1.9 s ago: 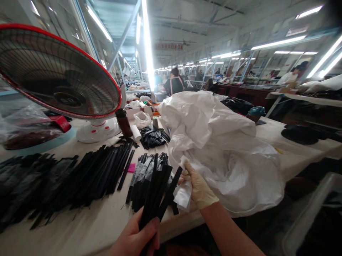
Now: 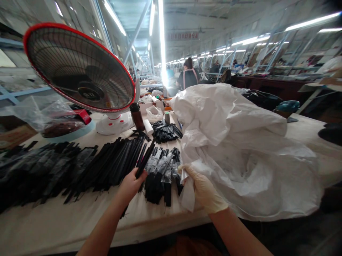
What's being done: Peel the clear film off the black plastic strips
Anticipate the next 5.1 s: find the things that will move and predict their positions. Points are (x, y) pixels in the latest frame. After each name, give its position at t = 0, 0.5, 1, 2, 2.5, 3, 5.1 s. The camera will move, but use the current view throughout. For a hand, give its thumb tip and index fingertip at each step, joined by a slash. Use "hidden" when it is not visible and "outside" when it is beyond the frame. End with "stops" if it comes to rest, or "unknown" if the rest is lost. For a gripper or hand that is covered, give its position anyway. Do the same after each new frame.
bunch of black plastic strips: (141, 169) (163, 185) (162, 178) (164, 190) (159, 186) (138, 172) (170, 194)
bunch of clear film sleeves: (188, 189) (197, 171) (188, 181) (195, 202) (189, 203) (186, 194) (199, 174)
left hand: (151, 172)/(147, 176) (175, 176)/(172, 178) (177, 177)/(170, 173) (176, 194)/(170, 195) (171, 194)/(163, 199) (143, 175)/(143, 177) (178, 194)/(180, 205)
right hand: (185, 164)/(181, 170) (186, 170)/(179, 165) (182, 175)/(179, 173) (180, 178)/(177, 180) (187, 168)/(184, 172) (188, 170)/(181, 168) (185, 169)/(184, 172)

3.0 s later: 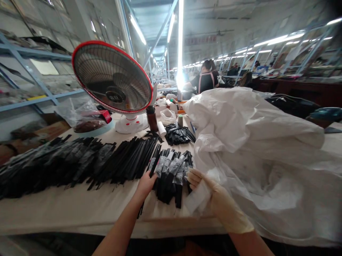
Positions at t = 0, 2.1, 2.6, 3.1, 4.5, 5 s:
bunch of black plastic strips: (151, 169) (183, 192) (172, 186) (172, 188) (182, 187) (184, 189)
bunch of clear film sleeves: (199, 196) (213, 177) (205, 185) (206, 178) (208, 189) hidden
left hand: (156, 172)/(155, 175) (191, 193)/(192, 205) (185, 199)/(176, 201) (181, 197)/(174, 200) (180, 189)/(186, 202) (194, 190)/(194, 199)
right hand: (201, 172)/(194, 170) (199, 171)/(197, 174) (188, 180)/(188, 187) (201, 170)/(193, 176) (211, 160)/(210, 173) unknown

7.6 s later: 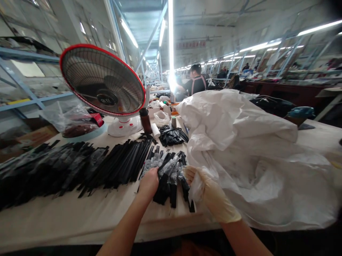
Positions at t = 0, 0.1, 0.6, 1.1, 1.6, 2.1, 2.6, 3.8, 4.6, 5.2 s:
bunch of black plastic strips: (160, 169) (157, 165) (169, 179) (170, 177) (181, 191) (183, 178) (179, 181) hidden hidden hidden
bunch of clear film sleeves: (197, 187) (196, 184) (191, 185) (189, 185) (200, 179) (203, 177) (195, 186) (186, 184) (188, 190) (201, 175)
left hand: (155, 170)/(158, 167) (159, 169)/(161, 167) (181, 184)/(176, 185) (176, 176)/(175, 178) (180, 200)/(183, 213) (175, 189)/(173, 183) (171, 185)/(171, 191) (181, 179)/(181, 182) (170, 168)/(169, 173) (138, 161)/(135, 158)
right hand: (196, 166)/(188, 166) (198, 165)/(188, 165) (198, 166)/(190, 166) (188, 175)/(185, 183) (200, 161)/(199, 171) (181, 181)/(182, 187) (185, 178)/(181, 182) (192, 165)/(183, 164) (183, 175)/(182, 171) (191, 176)/(190, 175)

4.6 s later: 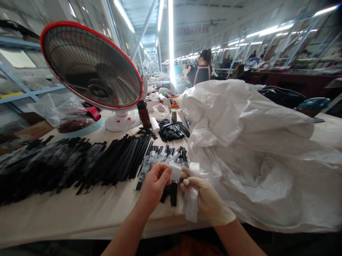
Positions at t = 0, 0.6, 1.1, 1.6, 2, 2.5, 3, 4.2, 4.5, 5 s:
bunch of clear film sleeves: (191, 192) (205, 176) (207, 173) (205, 170) (208, 170) (206, 173) (185, 191) (186, 180) (200, 172) (199, 171)
bunch of black plastic strips: hidden (127, 155) (124, 153) (150, 191) (153, 193) (151, 193) (156, 188) (161, 175) (163, 181) (171, 189)
left hand: (170, 168)/(169, 173) (137, 158)/(133, 154) (132, 155)/(129, 152) (154, 200)/(153, 201) (152, 206)/(151, 214) (157, 201)/(156, 206) (167, 194)/(161, 199) (174, 181)/(171, 180) (166, 181)/(169, 189) (175, 197)/(174, 203)
right hand: (185, 175)/(184, 170) (193, 176)/(193, 175) (195, 176)/(195, 169) (200, 153)/(204, 167) (206, 152)/(202, 160) (195, 162)/(193, 171) (185, 171)/(182, 176) (186, 171)/(178, 168) (195, 163)/(197, 177) (194, 162)/(194, 173)

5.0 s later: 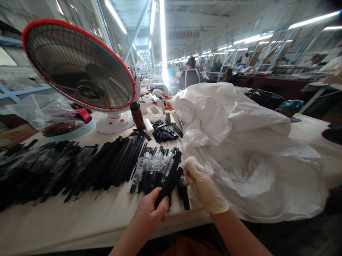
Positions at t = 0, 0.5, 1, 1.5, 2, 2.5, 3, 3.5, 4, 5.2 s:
bunch of clear film sleeves: (191, 171) (194, 177) (185, 188) (184, 186) (186, 178) (180, 179) (178, 184) (196, 167) (196, 170) (197, 170)
bunch of black plastic strips: (165, 191) (154, 188) (152, 189) (136, 165) (146, 164) (156, 177) (158, 183) (161, 188) (165, 192) (162, 192)
left hand: (169, 198)/(169, 204) (164, 190)/(160, 192) (163, 194)/(158, 199) (139, 171)/(141, 170) (145, 169)/(146, 171) (170, 180)/(166, 175) (170, 184)/(167, 183) (166, 193)/(166, 204) (168, 198)/(165, 202) (165, 198)/(164, 201)
right hand: (187, 163)/(187, 173) (177, 177)/(176, 183) (181, 171)/(174, 177) (183, 166)/(179, 164) (189, 160)/(180, 158) (191, 162)/(179, 163) (184, 169)/(175, 168) (187, 164)/(190, 173) (186, 165)/(185, 172) (187, 168)/(186, 177)

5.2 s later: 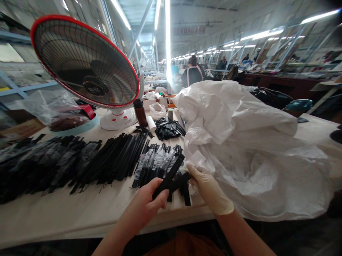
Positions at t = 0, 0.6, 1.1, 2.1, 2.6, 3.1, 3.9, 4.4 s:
bunch of clear film sleeves: (198, 166) (193, 171) (195, 170) (194, 174) (180, 181) (186, 173) (196, 169) (187, 179)
bunch of black plastic strips: (163, 186) (160, 185) (161, 186) (153, 186) (144, 183) (135, 165) (160, 185) (169, 190)
left hand: (166, 192)/(165, 195) (163, 187)/(164, 189) (165, 188)/(165, 191) (159, 188)/(156, 192) (150, 179)/(148, 185) (139, 163)/(139, 169) (164, 189)/(166, 199) (170, 197)/(171, 207)
right hand: (188, 164)/(187, 173) (179, 170)/(179, 181) (188, 168)/(185, 174) (181, 167)/(175, 171) (171, 172)/(168, 176) (192, 156)/(181, 155) (188, 161)/(189, 175) (175, 180)/(174, 185)

